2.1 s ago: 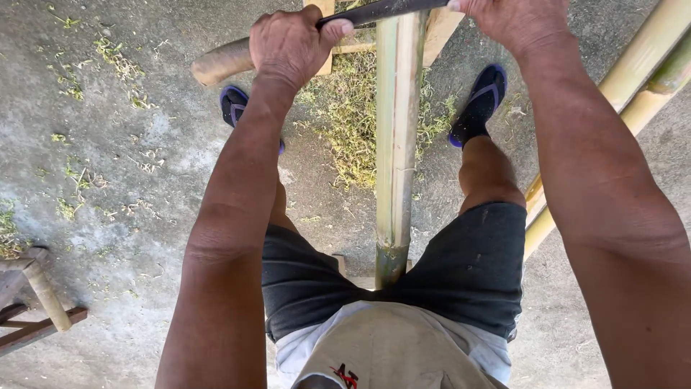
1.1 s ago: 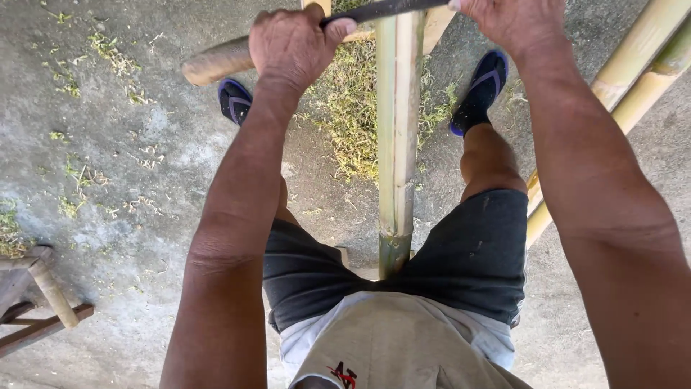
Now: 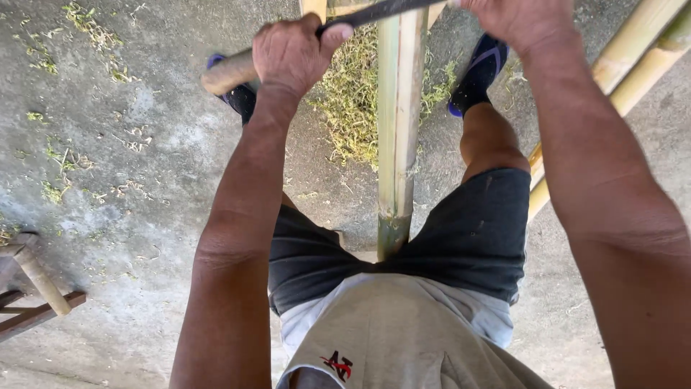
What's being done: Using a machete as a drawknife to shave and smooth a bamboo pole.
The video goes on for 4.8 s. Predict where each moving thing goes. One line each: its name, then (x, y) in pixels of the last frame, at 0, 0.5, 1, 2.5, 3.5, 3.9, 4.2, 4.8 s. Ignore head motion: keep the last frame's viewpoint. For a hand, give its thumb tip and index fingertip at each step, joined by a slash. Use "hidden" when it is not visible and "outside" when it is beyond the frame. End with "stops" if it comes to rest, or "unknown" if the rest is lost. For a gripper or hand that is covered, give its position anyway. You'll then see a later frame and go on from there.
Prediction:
machete with wooden handle: (365, 15) (369, 151) (371, 121) (370, 143) (368, 173) (370, 178) (365, 164) (357, 183)
left hand: (345, 31)/(312, 41) (351, 162)/(323, 164) (355, 131)/(325, 145) (362, 154)/(332, 160) (351, 183)/(327, 186) (351, 186)/(330, 185) (348, 175)/(324, 179) (342, 192)/(319, 190)
right hand: (444, 30)/(475, 9) (425, 153)/(456, 142) (429, 117)/(457, 113) (427, 142)/(455, 125) (420, 182)/(448, 169) (421, 178)/(445, 159) (418, 172)/(438, 161) (419, 194)/(434, 178)

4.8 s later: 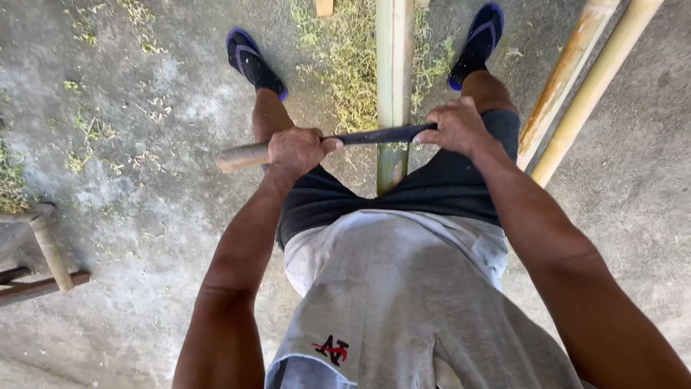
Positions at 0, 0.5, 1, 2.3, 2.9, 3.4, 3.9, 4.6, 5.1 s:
machete with wooden handle: (356, 138) (351, 133) (353, 142) outside outside (364, 42) outside (359, 77) outside
left hand: (342, 143)/(319, 145) (339, 135)/(313, 140) (334, 148)/(317, 146) outside outside (343, 43)/(320, 59) outside (337, 81)/(312, 95) outside
right hand: (415, 151)/(430, 138) (413, 132)/(429, 128) (418, 150)/(432, 136) outside outside (428, 38)/(458, 25) outside (424, 78)/(454, 71) outside

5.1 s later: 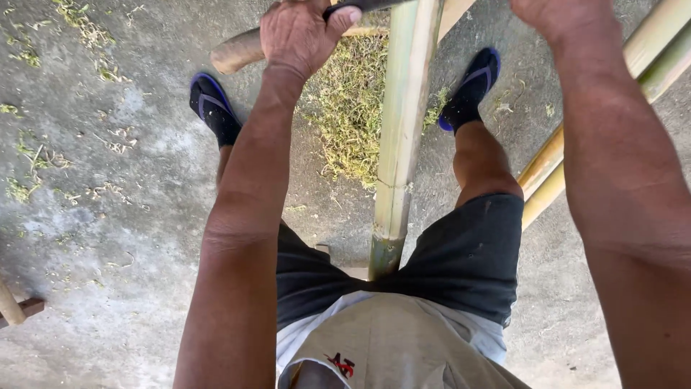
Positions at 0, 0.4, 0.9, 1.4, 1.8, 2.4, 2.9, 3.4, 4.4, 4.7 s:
machete with wooden handle: (369, 3) (382, 118) (375, 193) (387, 84) (380, 194) (382, 129) (383, 120) (381, 202) (375, 225) (378, 189)
left hand: (357, 21)/(331, 12) (357, 130)/(330, 135) (351, 200)/(328, 201) (359, 106)/(330, 106) (352, 200)/(329, 203) (355, 145)/(330, 150) (363, 134)/(335, 139) (362, 210)/(338, 211) (359, 231)/(335, 231) (365, 200)/(335, 206)
right hand: outside (457, 124)/(482, 107) (438, 199)/(465, 187) unknown

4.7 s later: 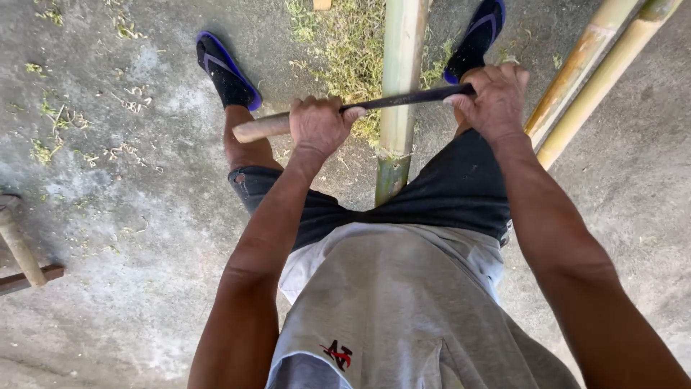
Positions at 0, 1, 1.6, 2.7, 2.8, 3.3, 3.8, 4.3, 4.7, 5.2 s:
machete with wooden handle: (377, 104) (379, 140) (386, 110) (383, 150) (384, 132) (385, 152) (379, 43) (375, 159) (375, 167) (372, 147)
left hand: (363, 113)/(333, 126) (363, 141)/(338, 149) (368, 125)/(342, 131) (358, 153)/(346, 157) (359, 147)/(348, 153) (357, 154)/(347, 156) (354, 48)/(331, 56) (352, 160)/(338, 158) (349, 155)/(336, 148) (349, 152)/(332, 156)
right hand: (442, 105)/(464, 98) (441, 139)/(461, 131) (450, 125)/(474, 113) (433, 157)/(451, 144) (432, 144)/(448, 132) (425, 165)/(437, 153) (453, 45)/(477, 24) (430, 164)/(448, 157) (430, 168)/(443, 160) (433, 156)/(446, 147)

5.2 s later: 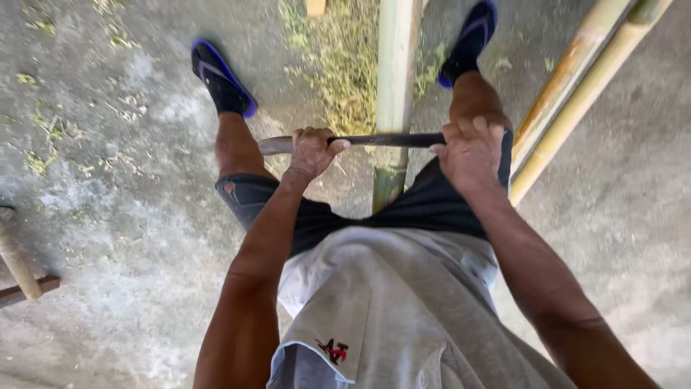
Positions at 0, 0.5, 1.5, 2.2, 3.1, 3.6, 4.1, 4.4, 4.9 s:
machete with wooden handle: (374, 139) (375, 112) (371, 122) (367, 116) (384, 104) (371, 136) (362, 112) (358, 6) outside
left hand: (350, 146)/(332, 152) (354, 125)/(330, 135) (353, 129)/(329, 139) (347, 125)/(322, 126) (361, 113)/(336, 121) (339, 175)/(325, 146) (325, 156)/(300, 127) (312, 38)/(279, 14) outside
right hand: (435, 146)/(448, 137) (440, 123)/(453, 114) (440, 125)/(450, 117) (436, 119)/(436, 111) (453, 119)/(463, 114) (456, 135)/(463, 123) (459, 95)/(461, 82) outside outside

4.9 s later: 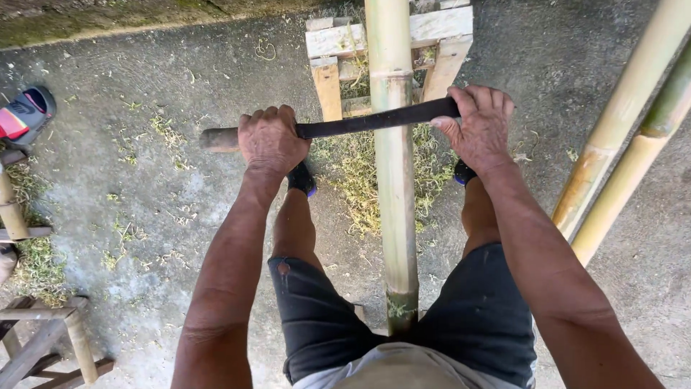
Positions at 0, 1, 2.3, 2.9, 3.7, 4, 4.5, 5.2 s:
machete with wooden handle: (354, 124) (351, 100) (367, 111) (369, 106) (358, 85) (365, 95) (367, 115) (367, 85)
left hand: (309, 132)/(288, 130) (303, 103)/(289, 110) (316, 123)/(304, 118) (316, 118)/(305, 109) (311, 109)/(292, 102) (306, 115)/(301, 107) (312, 119)/(302, 114) (312, 107)/(302, 99)
right hand: (428, 126)/(449, 91) (440, 103)/(456, 78) (435, 97)/(470, 66) (438, 84)/(471, 52) (446, 93)/(469, 70) (443, 106)/(468, 83) (448, 102)/(476, 78) (448, 93)/(473, 63)

